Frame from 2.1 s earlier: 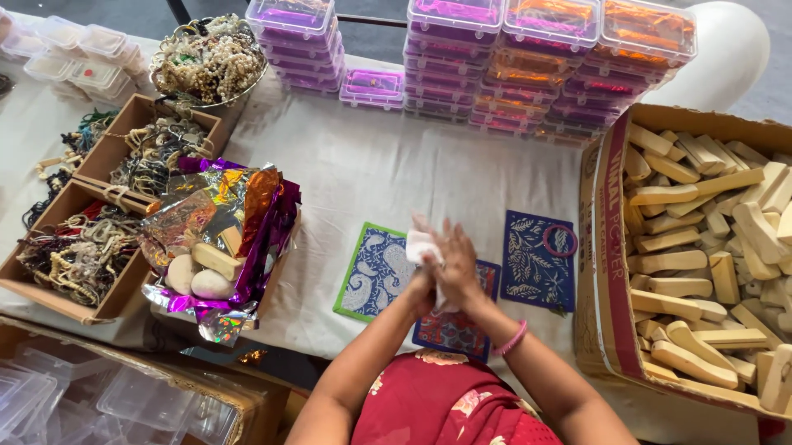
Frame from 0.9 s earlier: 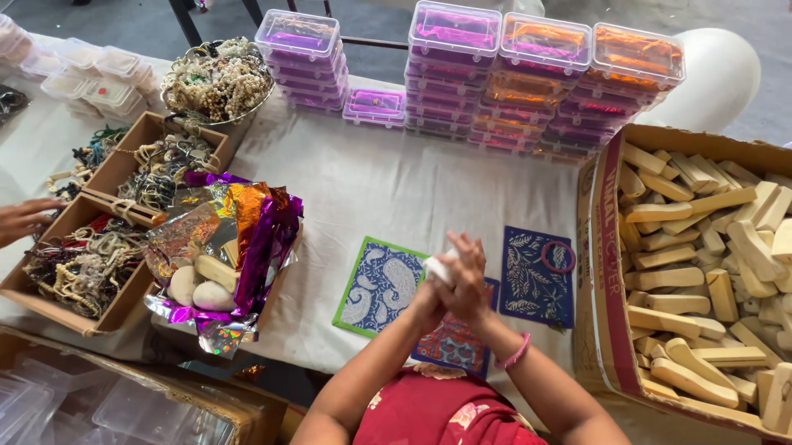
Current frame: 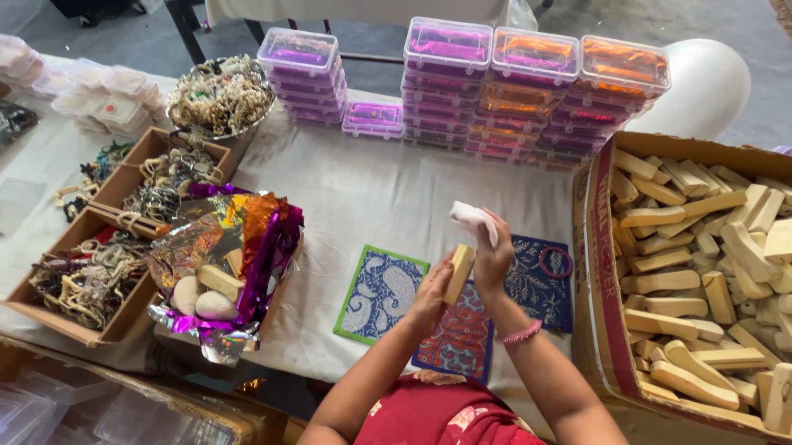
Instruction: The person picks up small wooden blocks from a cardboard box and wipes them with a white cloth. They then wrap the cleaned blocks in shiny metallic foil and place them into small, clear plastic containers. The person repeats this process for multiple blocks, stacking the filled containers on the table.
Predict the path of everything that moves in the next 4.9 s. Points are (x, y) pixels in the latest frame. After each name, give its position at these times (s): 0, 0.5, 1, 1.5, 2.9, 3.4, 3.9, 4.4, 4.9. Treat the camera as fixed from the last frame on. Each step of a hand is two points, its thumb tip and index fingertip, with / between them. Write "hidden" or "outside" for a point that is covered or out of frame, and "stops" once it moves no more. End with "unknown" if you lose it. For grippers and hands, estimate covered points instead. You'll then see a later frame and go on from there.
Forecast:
white cloth: (474, 220) (477, 231) (460, 247) (447, 232) (440, 248) (469, 265) (474, 264) (460, 229) (451, 241)
pale wooden block: (458, 274) (464, 268) (453, 261) hidden (443, 273) (456, 265) (456, 260) (445, 256) (435, 252)
left hand: (447, 267)/(456, 255) (458, 260)/(468, 243) (451, 262)/(453, 248) (443, 253)/(453, 243) (442, 251)/(443, 247) (455, 264)/(460, 255) (462, 262)/(463, 249) (444, 250)/(454, 246) (453, 259)/(459, 251)
right hand: (480, 223)/(482, 212) (489, 229)/(478, 221) (461, 242)/(453, 243) (457, 234)/(455, 216) (463, 245)/(450, 237) (473, 238)/(451, 249) (475, 235)/(452, 249) (438, 248)/(439, 235) (441, 258)/(447, 250)

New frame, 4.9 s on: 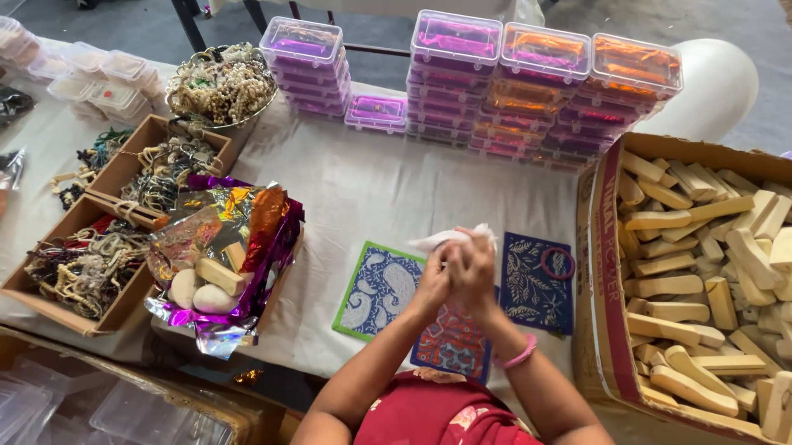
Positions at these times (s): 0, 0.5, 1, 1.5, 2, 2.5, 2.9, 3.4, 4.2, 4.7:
white cloth: (455, 239) (447, 266) (479, 229) (461, 257) (476, 238) (473, 259) (476, 266) (465, 280) (479, 268) (460, 236)
pale wooden block: (439, 249) (430, 245) (458, 272) (457, 291) (460, 278) (460, 279) (460, 269) (459, 256) (444, 275) (444, 280)
left hand: (456, 256)/(462, 249) (425, 242)/(421, 228) (452, 260)/(457, 245) (458, 263)/(466, 254) (456, 262)/(463, 252) (458, 262)/(465, 251) (463, 270)/(468, 256) (455, 258)/(453, 234) (447, 268)/(445, 263) (442, 259)/(458, 252)
right hand: (445, 255)/(451, 247) (446, 263)/(440, 251) (489, 225)/(484, 227) (470, 241)/(476, 228) (489, 235)/(491, 224) (477, 229)/(467, 227) (461, 244)/(459, 239) (483, 244)/(465, 234) (469, 262)/(467, 250) (444, 255)/(450, 237)

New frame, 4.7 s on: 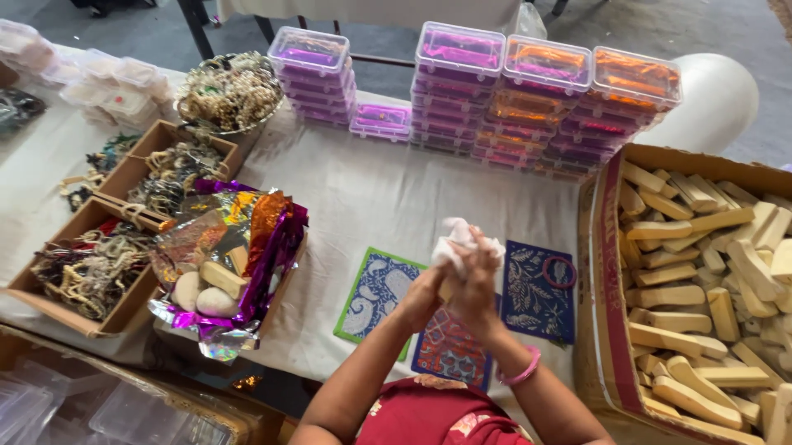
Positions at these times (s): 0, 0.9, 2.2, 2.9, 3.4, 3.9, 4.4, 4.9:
white cloth: (460, 242) (447, 306) (475, 299) (467, 260) (451, 306) (461, 260) (434, 259) (432, 276)
pale wooden block: (445, 287) hidden hidden (459, 282) (450, 270) hidden hidden hidden
left hand: (443, 265)/(459, 259) (436, 308)/(438, 287) (458, 269)/(463, 268) (457, 265)/(470, 254) (434, 264)/(447, 252) (449, 264)/(467, 252) (421, 257)/(439, 245) (424, 267)/(434, 251)
right hand: (445, 261)/(451, 244) (437, 292)/(438, 278) (451, 245)/(448, 251) (475, 247)/(474, 239) (455, 313)/(457, 308) (454, 261)/(454, 243) (429, 272)/(428, 248) (430, 276)/(440, 250)

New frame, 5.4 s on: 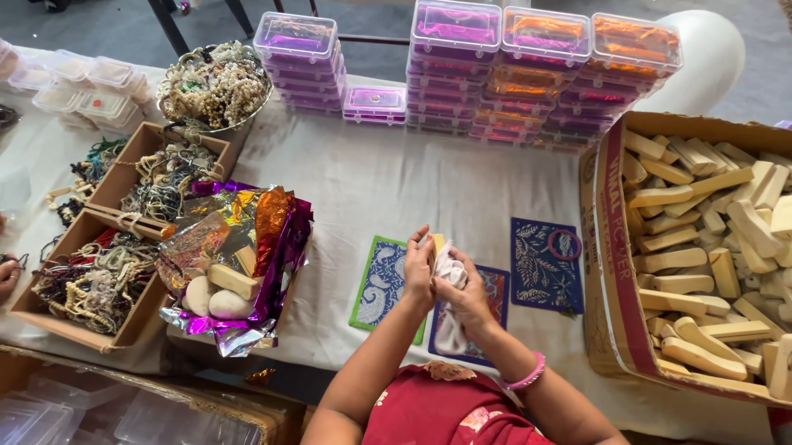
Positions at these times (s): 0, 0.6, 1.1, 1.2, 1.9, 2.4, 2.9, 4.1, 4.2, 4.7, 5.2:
white cloth: (449, 290) (474, 213) (488, 254) (453, 257) (462, 268) (488, 250) stops
pale wooden block: (437, 250) (459, 254) (458, 272) (457, 274) (448, 286) (453, 299) (454, 322) (450, 303) stops
pale wooden block: hidden hidden hidden hidden (445, 279) (452, 283) (450, 289) (482, 284) stops
orange and silver foil sheet: (272, 219) (272, 219) (272, 219) (272, 219) (272, 219) (272, 219) (265, 220) (425, 260) (427, 262) (429, 269) (429, 270)
purple and silver foil sheet: hidden hidden hidden hidden hidden (283, 234) (285, 227) (371, 254) (357, 241) (283, 220) (272, 219)
left hand: (430, 239)/(428, 225) (452, 255)/(463, 243) (454, 287)/(449, 260) (441, 291)/(438, 272) (443, 302)/(430, 265) (398, 264)/(387, 250) (294, 234)/(290, 238) (352, 283)/(359, 269) (331, 267)/(336, 261) (299, 243)/(294, 240) (281, 242)/(277, 235)
right hand: (442, 274)/(452, 247) (475, 221)/(478, 207) (487, 236)/(491, 230) (452, 266)/(452, 249) (471, 287)/(467, 260) (455, 297)/(460, 271) (440, 335)/(437, 285) (439, 286)/(444, 280) (444, 289)/(451, 283) (449, 298)/(455, 290) (449, 300)/(454, 293)

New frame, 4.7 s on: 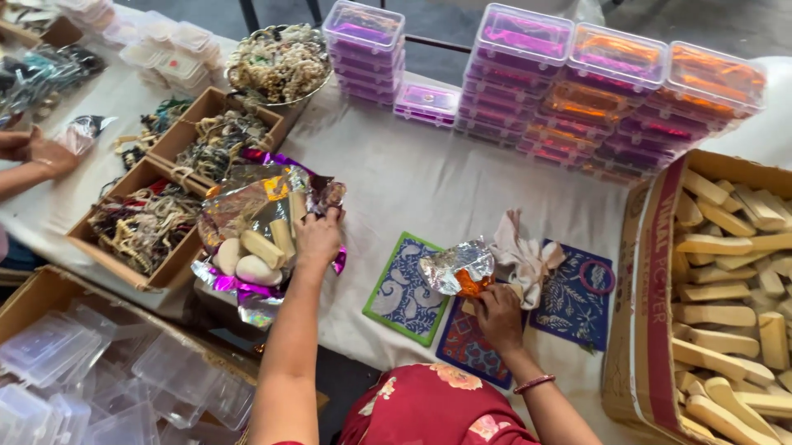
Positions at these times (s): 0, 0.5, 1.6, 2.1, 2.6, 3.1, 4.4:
purple and silver foil sheet: (325, 198) (315, 195) (317, 202) (319, 206) (318, 208) (318, 208) (220, 159)
left hand: (336, 222)/(332, 218) (320, 218)/(317, 211) (329, 235)/(327, 218) (314, 236)/(308, 228) (311, 235)/(309, 229) (292, 217)/(279, 206) (236, 211)/(226, 212)

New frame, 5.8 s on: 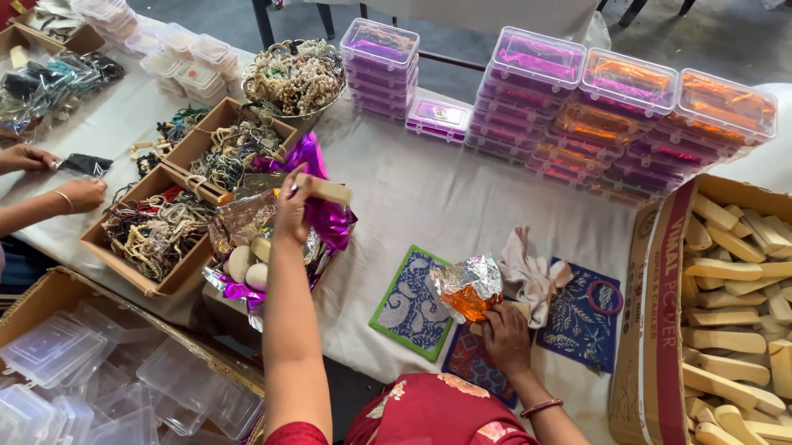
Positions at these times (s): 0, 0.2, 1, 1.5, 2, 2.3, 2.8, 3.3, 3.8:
pale wooden block: (480, 329) (481, 328) (492, 323) (498, 318) (511, 324) (503, 318) (498, 315) (500, 309) (512, 296)
pale wooden block: (515, 309) (516, 309) (502, 305) (507, 307) (520, 305) (513, 312) (514, 299) (515, 286) (515, 286)
orange and silver foil sheet: (467, 288) (469, 287) (494, 267) (458, 218) (476, 262) (462, 255) (465, 264) (450, 262) (452, 262)
purple and silver foil sheet: (316, 192) (285, 195) (277, 196) stops
pale wooden block: (323, 189) (303, 217) stops
left hand: (314, 181)/(306, 170) (298, 206)/(270, 194) (467, 278)/(470, 252) (455, 261)/(460, 257) (475, 305)/(462, 296) (459, 307)/(460, 271) (458, 321)/(458, 276) (451, 312)/(443, 269) (452, 311)/(444, 267)
right hand: (485, 323)/(488, 311) (486, 320)/(490, 309) (489, 315)/(506, 292) (499, 330)/(517, 298) (520, 308)/(530, 304) (502, 328)/(515, 303) (500, 279)/(502, 276) (493, 326)/(508, 305) (513, 307)/(519, 292)

